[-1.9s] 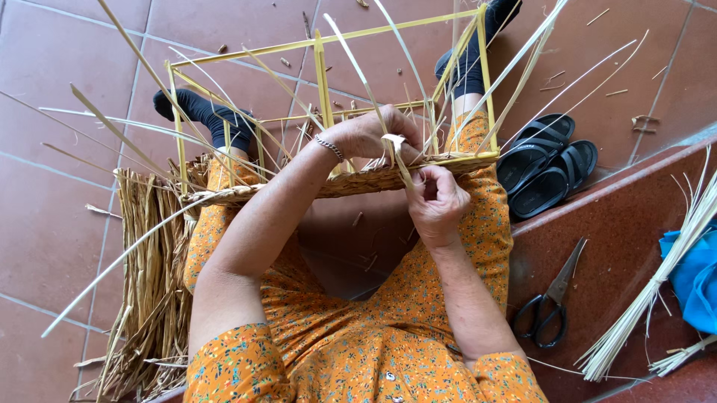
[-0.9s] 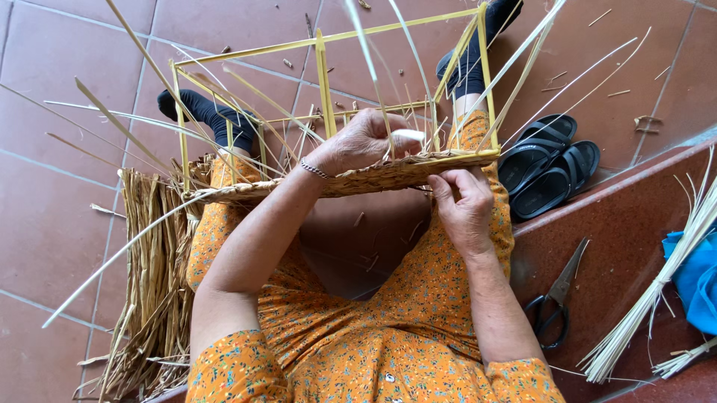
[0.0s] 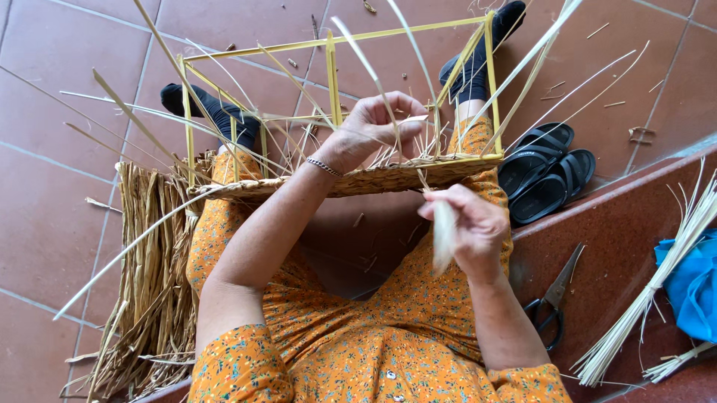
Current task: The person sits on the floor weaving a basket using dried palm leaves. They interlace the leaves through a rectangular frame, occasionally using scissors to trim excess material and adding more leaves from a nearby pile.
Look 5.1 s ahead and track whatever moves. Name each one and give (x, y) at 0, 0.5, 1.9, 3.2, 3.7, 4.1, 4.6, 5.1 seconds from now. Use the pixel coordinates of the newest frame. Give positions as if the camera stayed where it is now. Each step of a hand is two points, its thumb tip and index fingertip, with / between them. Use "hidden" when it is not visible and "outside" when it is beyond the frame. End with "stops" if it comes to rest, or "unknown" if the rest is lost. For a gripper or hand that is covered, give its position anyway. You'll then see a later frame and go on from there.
dried palm leaf weaving strand: (441, 222) (429, 161) (407, 158) (423, 182) (418, 188) (437, 203) (451, 172) (433, 160)
left hand: (416, 125)/(423, 117) (418, 162)/(426, 143) (418, 164)/(416, 159) (389, 161)/(418, 143) (406, 193)/(416, 124) (408, 171)/(410, 148) (393, 178)/(417, 142) (424, 151)/(420, 127)
right hand: (439, 200)/(432, 196) (440, 171)/(433, 187) (420, 174)/(426, 174) (428, 209)/(426, 207) (419, 196)/(418, 192) (456, 231)/(450, 233) (507, 191)/(503, 178) (443, 173)/(457, 156)

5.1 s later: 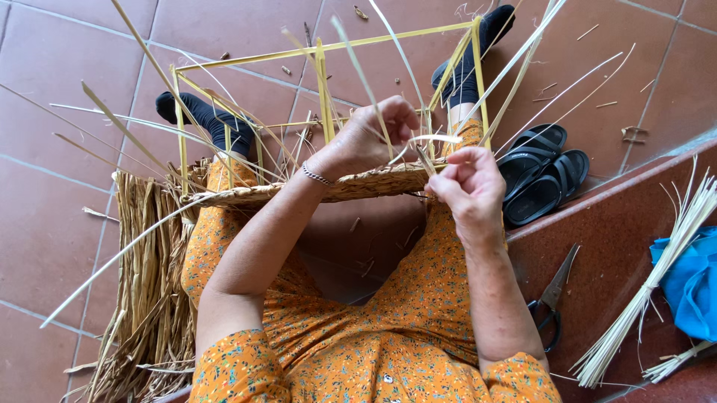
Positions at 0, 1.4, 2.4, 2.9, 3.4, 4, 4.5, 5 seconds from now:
dried palm leaf weaving strand: (427, 163) (406, 162) (447, 189) (437, 168) (425, 187) (426, 177) (435, 153) (413, 158)
left hand: (418, 154)/(413, 131) (412, 166)/(414, 156) (401, 161)/(414, 154) (413, 175)/(408, 159) (412, 176)/(410, 167) (398, 133)/(407, 129) (417, 149)/(420, 139) (425, 161)/(417, 153)
right hand: (437, 175)/(450, 159) (417, 175)/(424, 171) (484, 203)/(489, 205) (430, 177)/(440, 182) (426, 206)/(436, 205) (436, 179)/(432, 196) (432, 163)/(424, 165) (425, 178)/(431, 180)

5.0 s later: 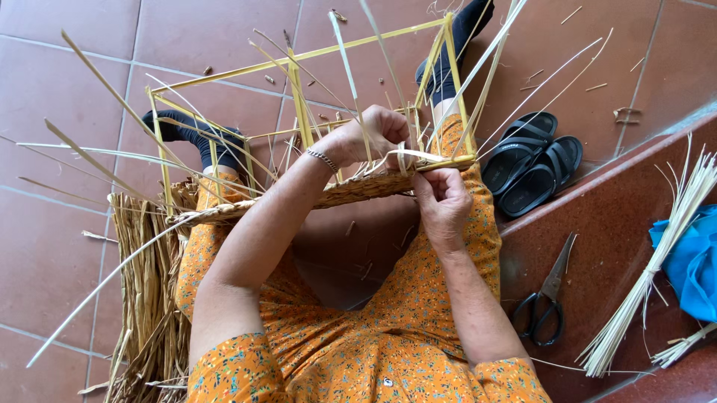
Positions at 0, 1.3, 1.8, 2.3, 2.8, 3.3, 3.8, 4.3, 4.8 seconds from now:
dried palm leaf weaving strand: (403, 157) (444, 182) (417, 176) (431, 192) (421, 180) (410, 158) (411, 161) (412, 160) (418, 187)
left hand: (416, 159)/(407, 151) (417, 165)/(417, 163) (415, 152)/(417, 154) (412, 131)/(415, 130) (417, 168)/(421, 155) (409, 163)/(413, 154) (410, 158)/(411, 150) (413, 171)/(413, 159) (410, 169)/(417, 161)
right hand: (417, 177)/(424, 178) (472, 189)/(473, 186) (422, 187)/(429, 188) (433, 195)/(433, 178) (423, 155)/(420, 168) (421, 174)/(429, 175) (418, 172)/(427, 174) (418, 174)/(423, 175) (424, 208)/(426, 209)

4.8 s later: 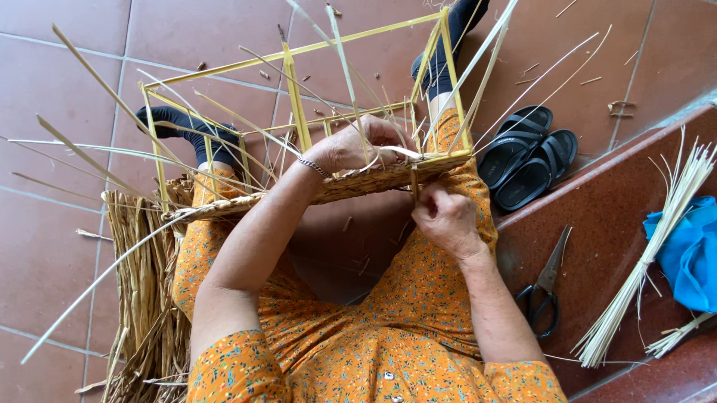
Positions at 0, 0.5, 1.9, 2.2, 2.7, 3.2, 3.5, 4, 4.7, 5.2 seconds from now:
dried palm leaf weaving strand: (414, 182) (408, 165) (408, 156) (406, 156) (407, 155) (407, 158) (407, 158) (409, 157) (428, 172) (413, 176)
left hand: (406, 164)/(413, 155) (407, 176)/(409, 160) (410, 138)/(418, 113) (401, 139)/(407, 131) (402, 149)/(409, 145) (408, 153)/(407, 144) (400, 156)/(408, 151) (399, 153)/(410, 153) (412, 156)/(414, 152) (411, 154)/(412, 149)
right hand: (421, 203)/(422, 204) (418, 188)/(418, 183) (419, 168)/(426, 170) (418, 164)/(427, 172) (416, 164)/(426, 171) (415, 166)/(424, 171) (415, 165)/(425, 170) (415, 165)/(425, 169) (444, 185)/(437, 184) (420, 202)/(414, 206)

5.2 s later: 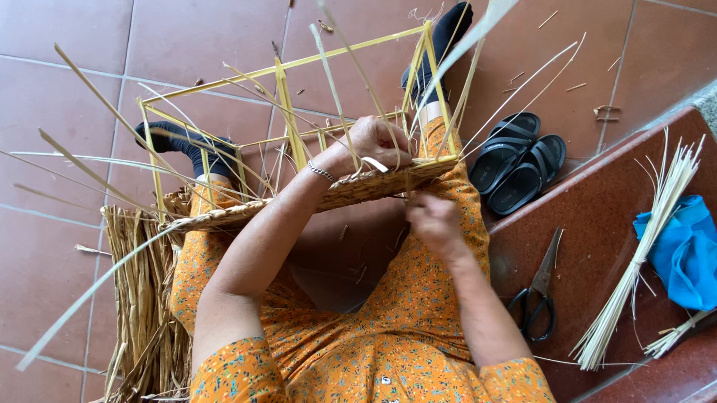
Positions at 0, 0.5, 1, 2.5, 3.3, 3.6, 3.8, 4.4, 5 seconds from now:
dried palm leaf weaving strand: (408, 184) (407, 163) (408, 164) (409, 167) (422, 177) (419, 183) (418, 150) (409, 166) (410, 166)
left hand: (405, 162)/(405, 158) (407, 165)/(412, 159) (411, 152)/(418, 140) (408, 161)/(408, 156) (411, 158)/(407, 156) (408, 158)/(414, 155) (411, 145)/(418, 141) (416, 154)/(427, 142) (419, 160)/(428, 143)
right hand: (415, 209)/(410, 213) (422, 167)/(419, 164) (422, 172)/(430, 178) (419, 171)/(427, 174) (436, 186)/(437, 189) (430, 194)/(429, 200) (431, 156)/(428, 158) (422, 175)/(434, 176) (422, 169)/(428, 165)

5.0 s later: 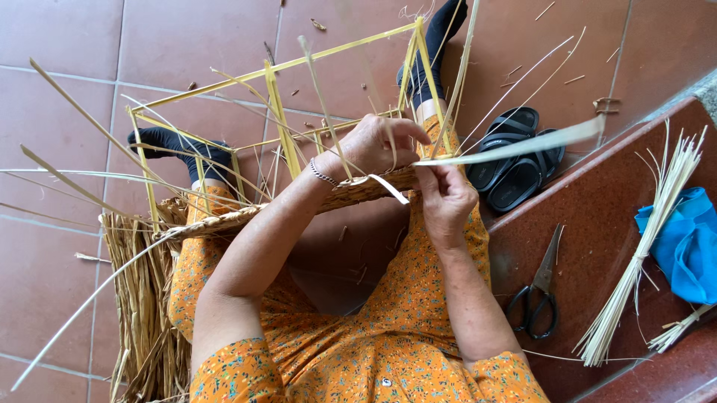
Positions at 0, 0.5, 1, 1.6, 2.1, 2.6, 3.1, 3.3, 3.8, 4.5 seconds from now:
yellow rectangular basket frame with woven side: (289, 142) (288, 141) (287, 140) (288, 141) (287, 142) (286, 140) (286, 144) (286, 143) (290, 142) (335, 132)
left hand: (416, 159)/(425, 142) (413, 160)/(421, 151) (418, 157)/(419, 148) (404, 174)/(412, 157) (411, 162)/(417, 157) (409, 162)/(409, 155) (406, 168)/(411, 159) (407, 168)/(411, 161) (385, 145)/(394, 136) (229, 201)/(200, 199)
right hand: (420, 167)/(426, 163) (418, 161)/(422, 159) (420, 168)/(424, 165) (420, 169)/(425, 168) (423, 172)/(432, 175) (421, 171)/(429, 171) (417, 173)/(422, 171) (417, 174)/(418, 176) (434, 176)/(435, 177) (489, 117)/(485, 108)

